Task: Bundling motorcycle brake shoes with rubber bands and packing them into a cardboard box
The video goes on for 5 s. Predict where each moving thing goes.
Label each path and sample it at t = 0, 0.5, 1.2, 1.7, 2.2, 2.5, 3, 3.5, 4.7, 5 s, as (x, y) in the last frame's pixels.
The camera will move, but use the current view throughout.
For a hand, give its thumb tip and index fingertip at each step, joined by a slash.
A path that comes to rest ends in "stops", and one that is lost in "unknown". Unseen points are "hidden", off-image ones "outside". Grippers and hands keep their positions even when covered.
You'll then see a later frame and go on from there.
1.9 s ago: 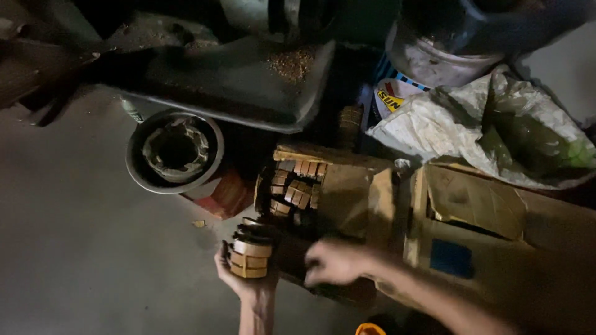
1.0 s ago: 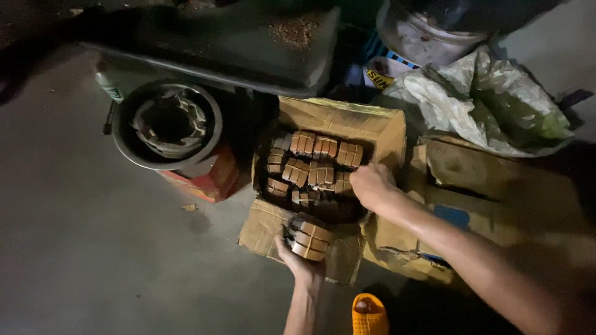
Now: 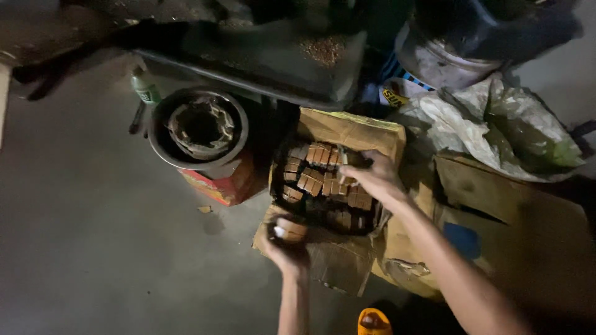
worn cardboard box: (331, 193) (331, 193) (331, 193) (331, 193) (331, 193) (331, 193) (331, 193) (331, 193) (331, 206) (335, 205)
banded brown brake shoe bundle: (353, 162) (351, 185) (351, 185) (351, 185) (364, 198) (356, 205) stops
banded brown brake shoe bundle: (290, 229) (244, 209) (247, 219) (277, 222) (288, 216) (289, 216) (290, 211) (305, 215) (356, 237) (356, 237)
left hand: (267, 224)/(282, 215) (228, 218)/(239, 205) (231, 213)/(246, 206) (242, 219)/(267, 208) (254, 209)/(272, 205) (258, 208)/(274, 205) (262, 208)/(274, 202) (286, 209)/(297, 199) (300, 219)/(306, 220) (285, 218)/(290, 217)
right hand: (340, 174)/(365, 153) (312, 190)/(296, 171) (292, 195)/(274, 180) (283, 238)/(280, 201) (353, 203)/(365, 212) (344, 210)/(364, 202) (364, 222)/(375, 226) (339, 210)/(341, 198) (364, 184)/(376, 186) (359, 201)/(371, 211)

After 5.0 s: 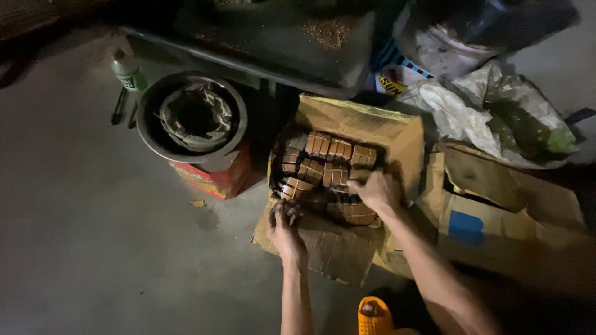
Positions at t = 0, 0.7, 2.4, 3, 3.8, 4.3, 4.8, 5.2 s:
worn cardboard box: (335, 186) (324, 186) (327, 193) (324, 191) (332, 210) (353, 220) (357, 213) (347, 216)
banded brown brake shoe bundle: (363, 156) (363, 156) (363, 156) (363, 156) (363, 156) (336, 179) (322, 185) (318, 186)
left hand: (281, 203)/(286, 202) (298, 204)/(304, 205) (290, 211)/(287, 203) (296, 218)/(288, 204) (263, 197)/(262, 172) (338, 195)/(338, 184) (341, 198)/(340, 192) (341, 198)/(337, 191)
right hand: (354, 184)/(367, 194) (367, 173)/(374, 162) (338, 165)/(355, 157) (316, 165)/(311, 134) (379, 185)/(369, 163) (399, 197)/(380, 189) (387, 202)/(384, 198) (388, 200)/(379, 198)

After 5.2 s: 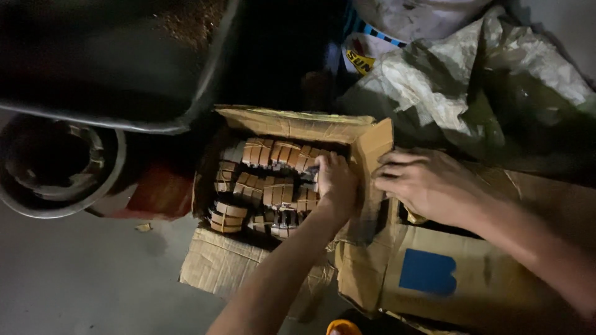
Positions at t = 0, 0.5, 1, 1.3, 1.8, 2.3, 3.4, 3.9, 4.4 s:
worn cardboard box: (279, 205) (287, 210) (288, 198) (306, 195) (328, 173) (300, 153) (297, 161) (306, 161) (325, 162)
banded brown brake shoe bundle: (316, 161) (321, 159) (329, 150) hidden hidden hidden hidden hidden hidden
left hand: (346, 177)/(344, 170) (334, 185)/(338, 165) (301, 196)/(305, 166) (264, 185)/(252, 164) (239, 182)/(266, 176) (288, 191)/(287, 176) (338, 207)/(335, 186) (360, 228)/(348, 177) (366, 226)/(360, 173)
right hand: (389, 190)/(381, 186) (384, 192)/(384, 189) (360, 174)/(353, 169) (323, 213)/(326, 209) (365, 148)/(367, 128) (353, 182)/(342, 181) (358, 203)/(348, 189) (375, 192)/(360, 180) (433, 154)/(421, 129)

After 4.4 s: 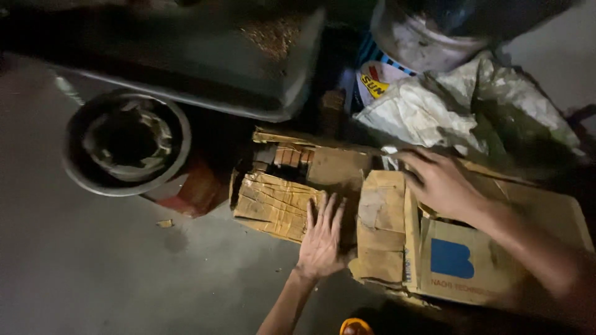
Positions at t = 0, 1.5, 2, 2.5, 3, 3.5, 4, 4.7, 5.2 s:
left hand: (354, 254)/(340, 202) outside outside outside outside outside outside outside outside

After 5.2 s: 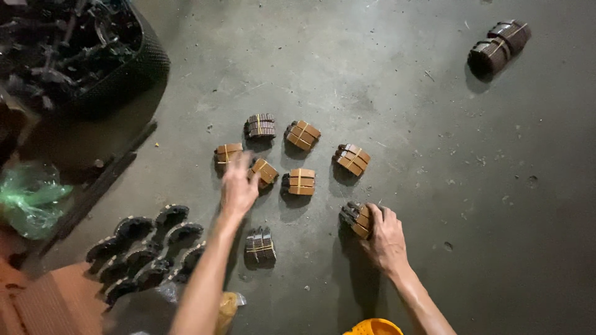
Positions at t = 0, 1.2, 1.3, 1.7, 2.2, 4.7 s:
banded brown brake shoe bundle: (363, 221) (296, 221) (282, 231) (261, 259) (264, 242) hidden
banded brown brake shoe bundle: (351, 215) (287, 214) (279, 225) (266, 240) (265, 227) hidden
banded brown brake shoe bundle: (264, 172) hidden hidden (274, 225) (275, 216) hidden
banded brown brake shoe bundle: (300, 181) (300, 181) (300, 181) (291, 189) (319, 211) outside
left hand: (259, 177)/(253, 159) (257, 213)/(290, 207) (261, 217)/(286, 209) (239, 238)/(253, 228) (235, 227)/(247, 219) unknown
right hand: (364, 244)/(370, 205) (296, 234)/(302, 194) (284, 231)/(282, 202) (294, 197)/(288, 168) (317, 224)/(323, 201) outside

